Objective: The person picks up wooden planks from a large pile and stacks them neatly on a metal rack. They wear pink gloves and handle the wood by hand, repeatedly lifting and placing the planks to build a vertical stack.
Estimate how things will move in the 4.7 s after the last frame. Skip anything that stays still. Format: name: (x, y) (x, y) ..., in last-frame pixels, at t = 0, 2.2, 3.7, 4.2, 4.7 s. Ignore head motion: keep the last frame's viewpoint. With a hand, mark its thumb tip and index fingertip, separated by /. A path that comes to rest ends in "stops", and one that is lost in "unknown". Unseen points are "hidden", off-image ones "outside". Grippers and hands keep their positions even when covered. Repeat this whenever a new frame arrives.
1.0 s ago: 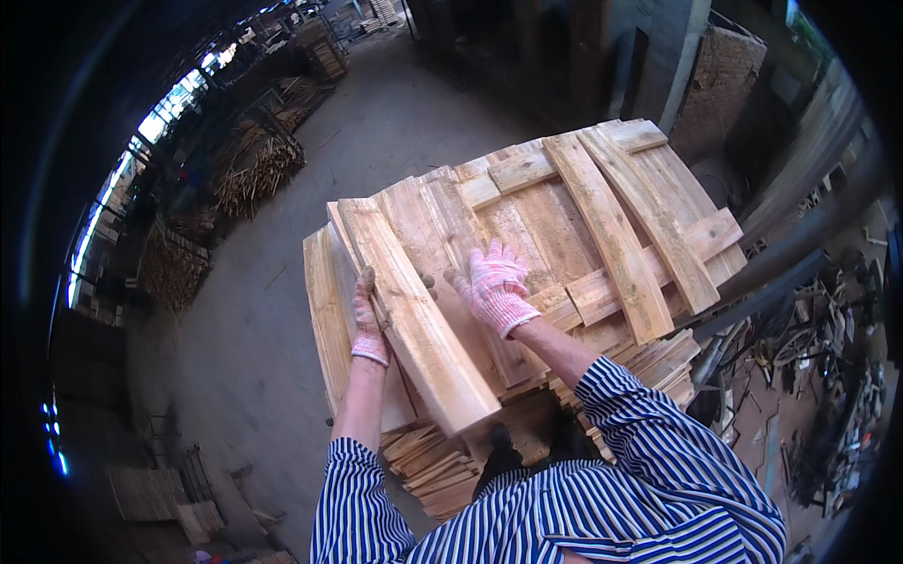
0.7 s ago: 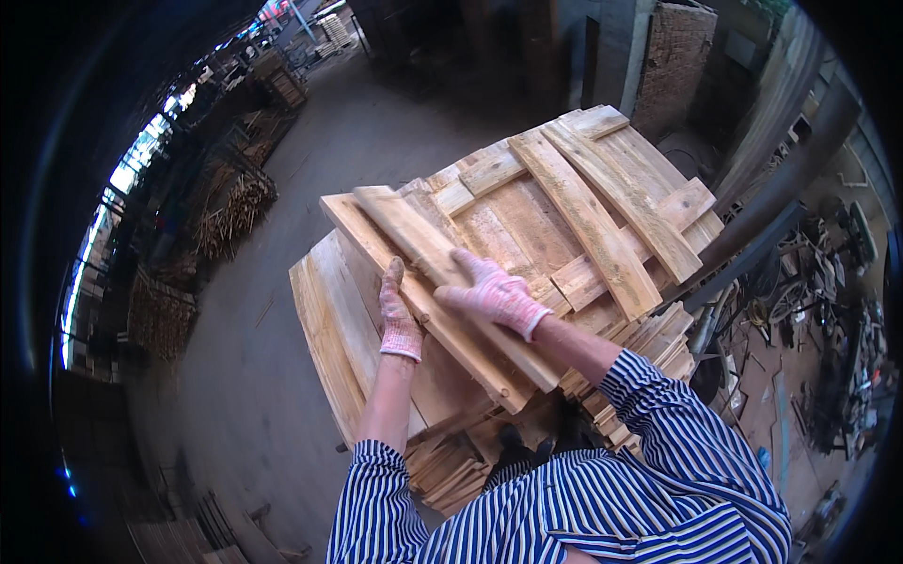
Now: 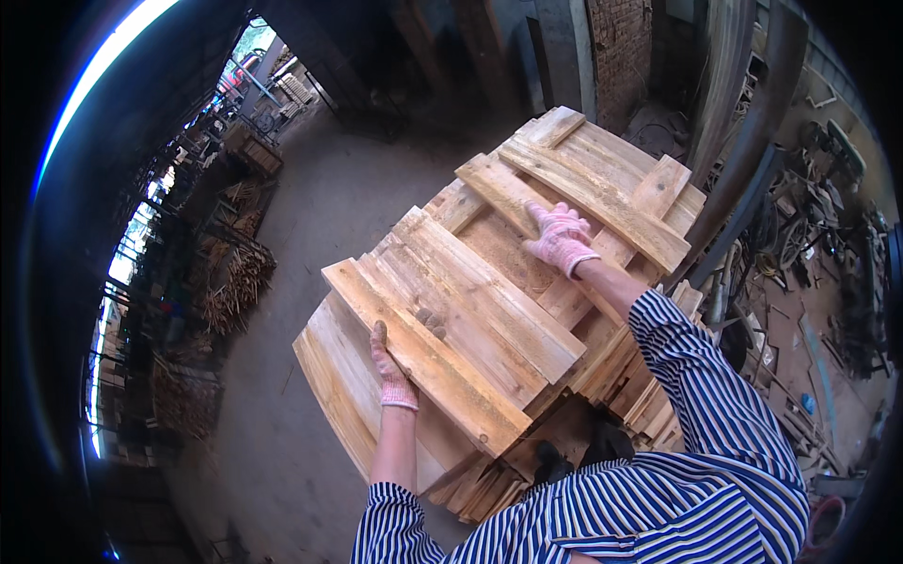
orange-tinted wooden plank: (423, 354) (576, 233) stops
yellowish wooden plank: (543, 228) (600, 215) stops
yellowish wooden plank: (598, 200) (585, 219) hidden (582, 198) (582, 198)
pinkish knotted plank: hidden hidden (662, 364) (663, 203) (586, 182)
tan wooden plank: hidden hidden (657, 359) (679, 260) (561, 283)
speckled knotted plank: hidden hidden (658, 349) (682, 259) (542, 290)
left hand: (376, 327)/(396, 311) (301, 403)/(323, 408) (634, 416)/(618, 402) (714, 286)/(671, 249) (503, 275)/(491, 257)
right hand: (531, 246)/(534, 207) (562, 210)/(558, 185) (662, 366)/(647, 368) (703, 340)/(690, 297) (579, 192)/(577, 174)

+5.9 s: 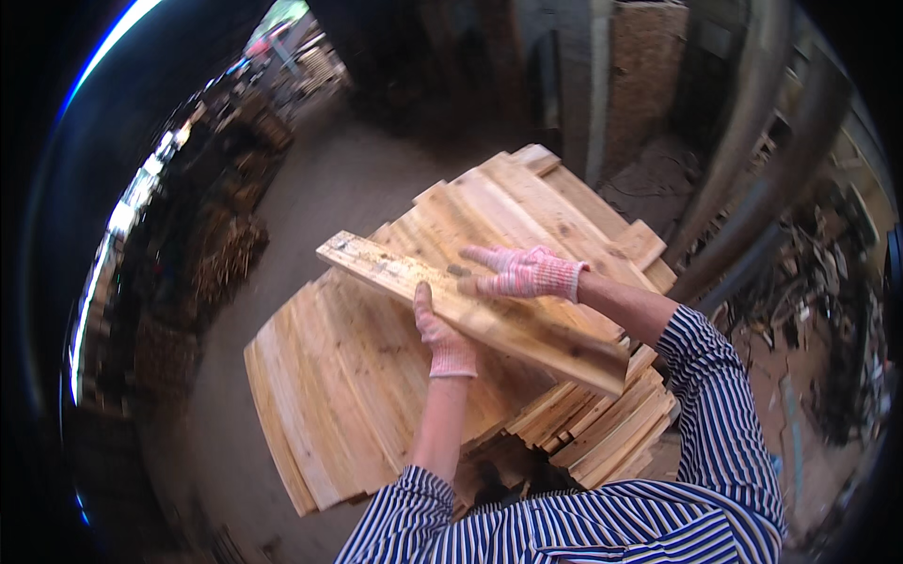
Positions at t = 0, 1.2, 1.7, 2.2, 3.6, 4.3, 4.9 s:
speckled knotted plank: (473, 310) (325, 296) stops
light wooden plank: hidden hidden (614, 432) (612, 428) (613, 210) (606, 214) (606, 214)
greenish-edged pale plank: hidden hidden (600, 423) (599, 422) (521, 326) (564, 285) (623, 354)
left hand: (418, 290)/(440, 267) (530, 500)/(542, 488) (541, 462)/(535, 453) (574, 460)/(561, 453) (505, 302)/(494, 278) (571, 278)/(564, 248) (595, 300)/(579, 248)
right hand: (464, 295)/(469, 245) (643, 344)/(648, 344) (597, 449)/(618, 461) (602, 435)/(610, 449) (598, 236)/(615, 199) (568, 337)/(595, 271) (620, 344)/(665, 338)

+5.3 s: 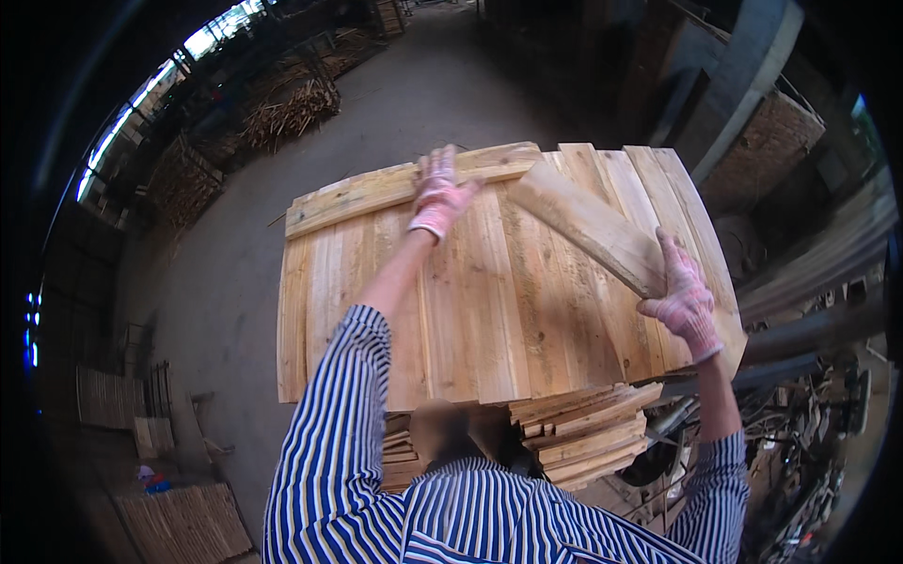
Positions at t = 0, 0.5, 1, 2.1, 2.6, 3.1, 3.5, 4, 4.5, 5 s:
speckled knotted plank: (412, 183) (417, 181) (431, 184) hidden hidden (409, 181) stops
greenish-edged pale plank: (621, 251) (596, 185) (600, 182) hidden hidden (600, 181) stops
rough yellow plank: hidden hidden hidden (571, 392) (566, 399) (642, 457) (634, 325) (394, 351) (414, 347) (399, 353)
reddish-brown plank: hidden hidden hidden (586, 410) (597, 438) (657, 462) (662, 363) (658, 309) (625, 313) (643, 322)
left hand: (486, 180)/(447, 147) (399, 213)/(390, 168) (419, 256)/(419, 197) (529, 403)/(540, 377) (557, 412)/(546, 390) (597, 507)/(617, 464) (660, 372)/(641, 298) (405, 384)/(398, 310) (415, 381)/(409, 316) (434, 381)/(424, 320)
right hand: (647, 310)/(665, 232) (605, 172)/(600, 164) (624, 199)/(631, 163) (569, 412)/(591, 427) (586, 452)/(592, 450) (604, 480)/(601, 470) (657, 423)/(677, 371) (682, 342)/(675, 279) (644, 341)/(631, 295) (651, 344)/(641, 294)

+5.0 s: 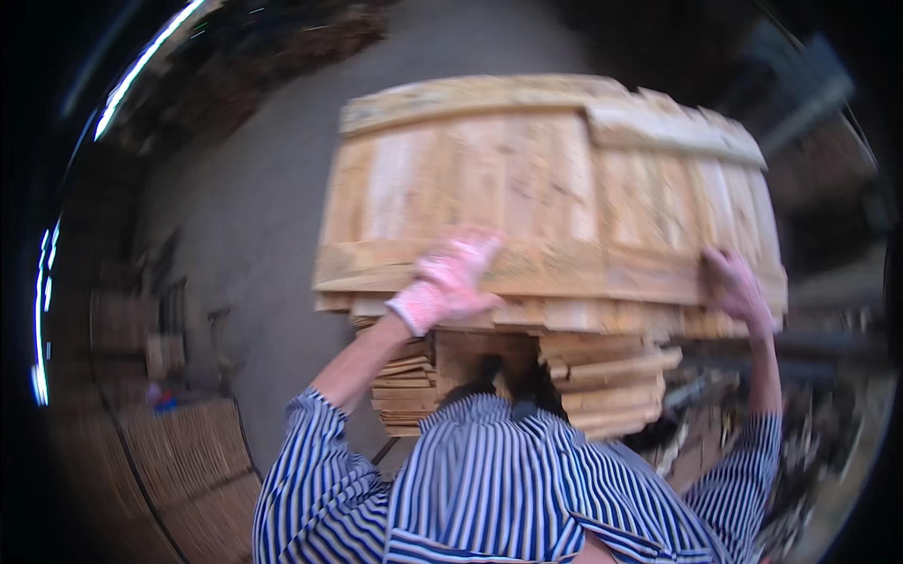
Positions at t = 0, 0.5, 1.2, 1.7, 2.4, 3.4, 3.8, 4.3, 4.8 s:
rough yellow plank: (459, 266) (494, 263) stops
reddish-brown plank: (694, 279) (665, 238) stops
long pale plank: hidden hidden (625, 360) (615, 356) (583, 391) (591, 393) (644, 396) (690, 252) (439, 180)
knotty yellowish plank: hidden hidden hidden hidden (587, 398) (596, 406) (648, 412) (712, 266) (462, 194)
greyish wooden plank: hidden hidden hidden hidden (583, 404) (589, 414) (646, 424) (725, 274) (641, 207)
wide greyish plank: hidden hidden (615, 398) (602, 414) (589, 411) (593, 425) (651, 438) (747, 289) (656, 190)
left hand: (494, 301)/(492, 233) (552, 423)/(587, 391) (577, 380)/(583, 355) (576, 368)/(584, 347) (548, 398)/(544, 395) (567, 418)/(567, 400) (591, 458)/(600, 413) (699, 276)/(688, 226) (445, 140)/(423, 137)
right hand: (706, 301)/(705, 248) (729, 331)/(769, 328) (591, 382)/(605, 412) (585, 410)/(587, 423) (584, 414)/(572, 404) (588, 428)/(576, 416) (613, 461)/(614, 436) (740, 342)/(729, 306) (639, 185)/(669, 152)

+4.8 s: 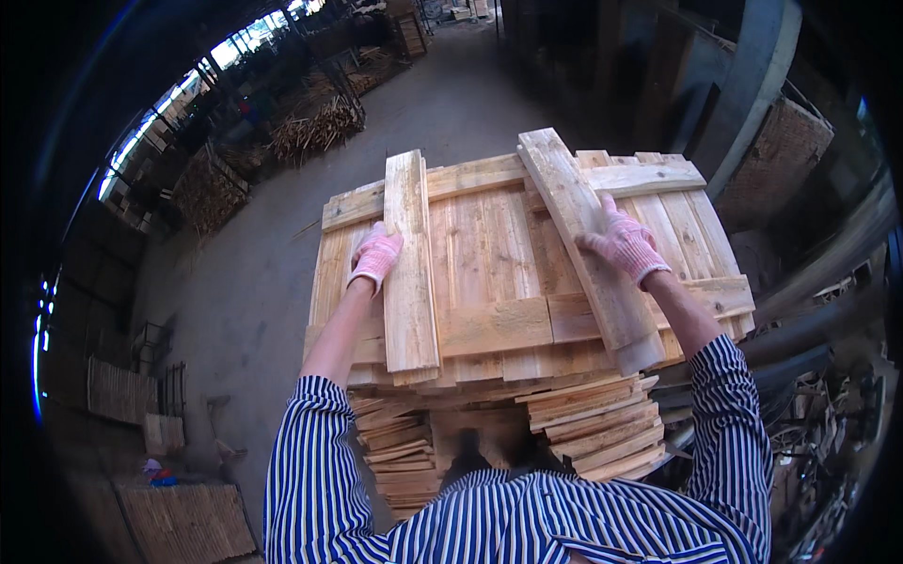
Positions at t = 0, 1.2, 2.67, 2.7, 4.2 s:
long pale plank: (409, 265) (319, 288) (335, 286) (339, 284) hidden
knotty yellowish plank: (425, 275) (365, 275) stops
greyish wooden plank: (581, 261) (407, 272) stops
wide greyish plank: (595, 243) (580, 231) (448, 279) (455, 279) hidden
left hand: (410, 230)/(394, 229) (352, 268)/(330, 253) (324, 241)/(331, 244) (323, 241)/(331, 246) (557, 425)/(559, 402)
right hand: (576, 242)/(604, 205) (560, 230)/(580, 198) (465, 238)/(478, 223) (465, 239)/(478, 226) (561, 448)/(554, 448)

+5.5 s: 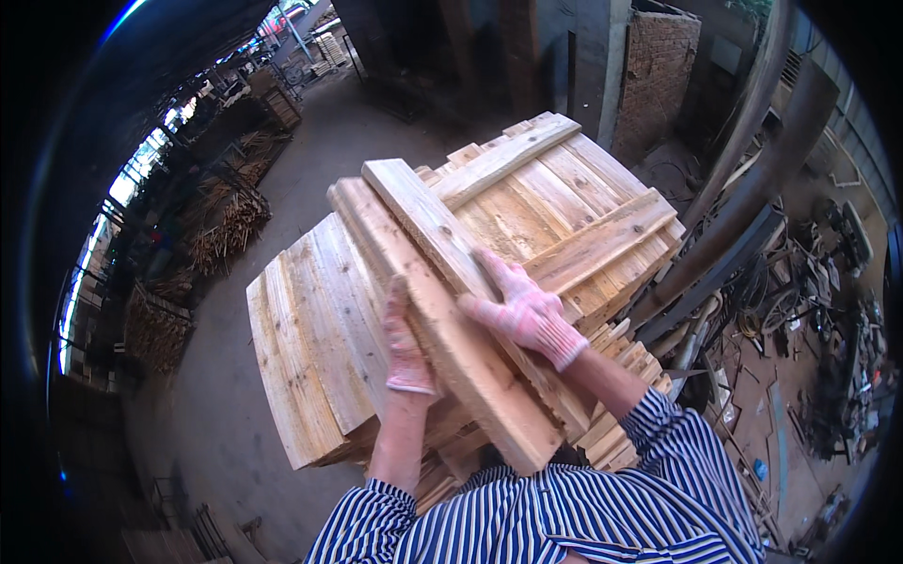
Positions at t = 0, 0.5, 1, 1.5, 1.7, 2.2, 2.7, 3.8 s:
rough-edged pale plank: (473, 282) (434, 279) (434, 279) (434, 279) (434, 279) (434, 279) (434, 279) hidden
pinkish wooden plank: (440, 324) (401, 331) (468, 254) (470, 261) (470, 261) (470, 261) (470, 261) hidden
golden knotted plank: (423, 331) (384, 345) (413, 323) (504, 217) (495, 230) (496, 225) (498, 238) hidden
left hand: (394, 282)/(421, 265) (333, 304)/(349, 285) (353, 271)/(391, 260) (465, 274)/(430, 233) (468, 275)/(432, 233) (268, 333)/(257, 343) (259, 337)/(270, 348) (559, 438)/(546, 436)
right hand: (461, 306)/(487, 248) (378, 321)/(403, 276) (434, 250)/(456, 225) (475, 221)/(491, 187) (483, 208)/(492, 193) (500, 195)/(501, 190) (498, 212)/(501, 204) (602, 408)/(626, 417)

